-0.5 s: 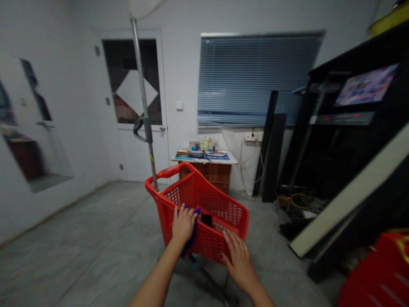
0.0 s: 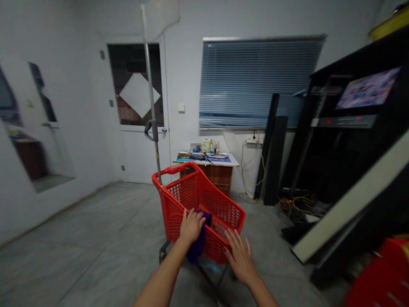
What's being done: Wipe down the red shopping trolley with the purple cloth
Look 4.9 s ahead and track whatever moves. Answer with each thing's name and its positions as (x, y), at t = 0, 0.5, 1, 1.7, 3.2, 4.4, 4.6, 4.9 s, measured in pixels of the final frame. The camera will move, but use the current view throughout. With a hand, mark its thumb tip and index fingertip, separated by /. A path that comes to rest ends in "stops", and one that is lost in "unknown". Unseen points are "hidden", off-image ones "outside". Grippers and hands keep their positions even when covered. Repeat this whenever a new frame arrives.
red shopping trolley: (199, 213) (198, 212) (197, 214) (195, 211) (191, 212) (197, 209) stops
purple cloth: (198, 240) (199, 244) (201, 250) (192, 243) (184, 258) (182, 251) (186, 244) (184, 252)
left hand: (204, 218)/(205, 215) (205, 221)/(205, 218) (206, 226)/(207, 223) (199, 222)/(199, 220) (188, 236)/(191, 233) (185, 232)/(187, 225) (186, 232)/(188, 227) (186, 236)/(189, 228)
right hand: (222, 247)/(223, 231) (215, 248)/(216, 234) (215, 247)/(215, 233) (215, 243)/(214, 233) (204, 241)/(205, 231) (197, 241)/(198, 230) (193, 243)/(195, 231) (199, 242)/(200, 231)

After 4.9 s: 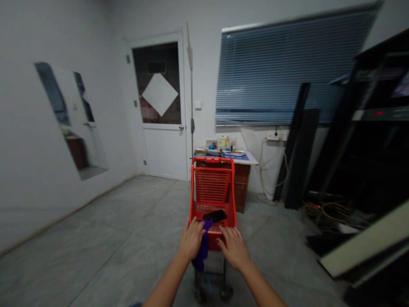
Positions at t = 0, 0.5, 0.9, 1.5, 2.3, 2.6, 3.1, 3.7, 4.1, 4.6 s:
red shopping trolley: (213, 205) (212, 208) (212, 208) (217, 209) (220, 210) (220, 209) (221, 210) (221, 212) (224, 215) (225, 213)
purple cloth: (203, 246) (203, 253) (200, 245) (206, 250) (199, 244) (205, 253) (210, 258) (202, 260) (197, 264) (208, 257)
left hand: (204, 230)/(207, 223) (202, 233)/(205, 225) (197, 231)/(200, 223) (205, 232)/(207, 225) (202, 225)/(204, 221) (206, 229)/(209, 226) (211, 232)/(215, 227) (204, 232)/(208, 227) (199, 232)/(203, 228) (206, 228)/(207, 223)
right hand: (217, 238)/(218, 227) (209, 243)/(213, 230) (211, 240)/(214, 228) (215, 242)/(220, 227) (217, 241)/(220, 226) (212, 244)/(216, 228) (221, 230)/(222, 220) (214, 236)/(217, 223) (209, 236)/(211, 222) (212, 228)/(215, 216)

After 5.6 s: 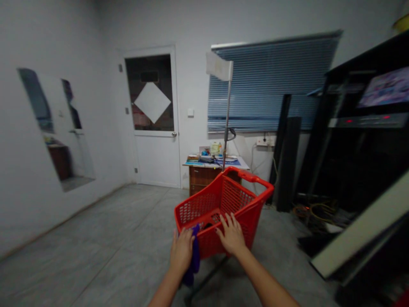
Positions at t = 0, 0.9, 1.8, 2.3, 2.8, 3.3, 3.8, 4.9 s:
purple cloth: (194, 257) (204, 250) (199, 245) (198, 244) (206, 243) (218, 241) (225, 240) (230, 238)
left hand: (191, 236)/(194, 230) (205, 225)/(207, 222) (200, 224)/(200, 221) (198, 223)/(199, 221) (208, 221)/(206, 219) (216, 221)/(217, 217) (220, 218)/(221, 214) (226, 218)/(227, 211)
right hand: (217, 227)/(221, 215) (217, 230)/(219, 221) (224, 229)/(226, 215) (228, 227)/(232, 214) (233, 224)/(240, 210) (238, 222)/(245, 208) (239, 222)/(246, 208) (249, 224)/(260, 207)

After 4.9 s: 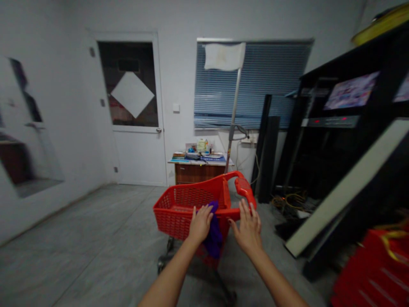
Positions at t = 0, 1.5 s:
right hand: (231, 217)/(241, 201) (226, 216)/(232, 200)

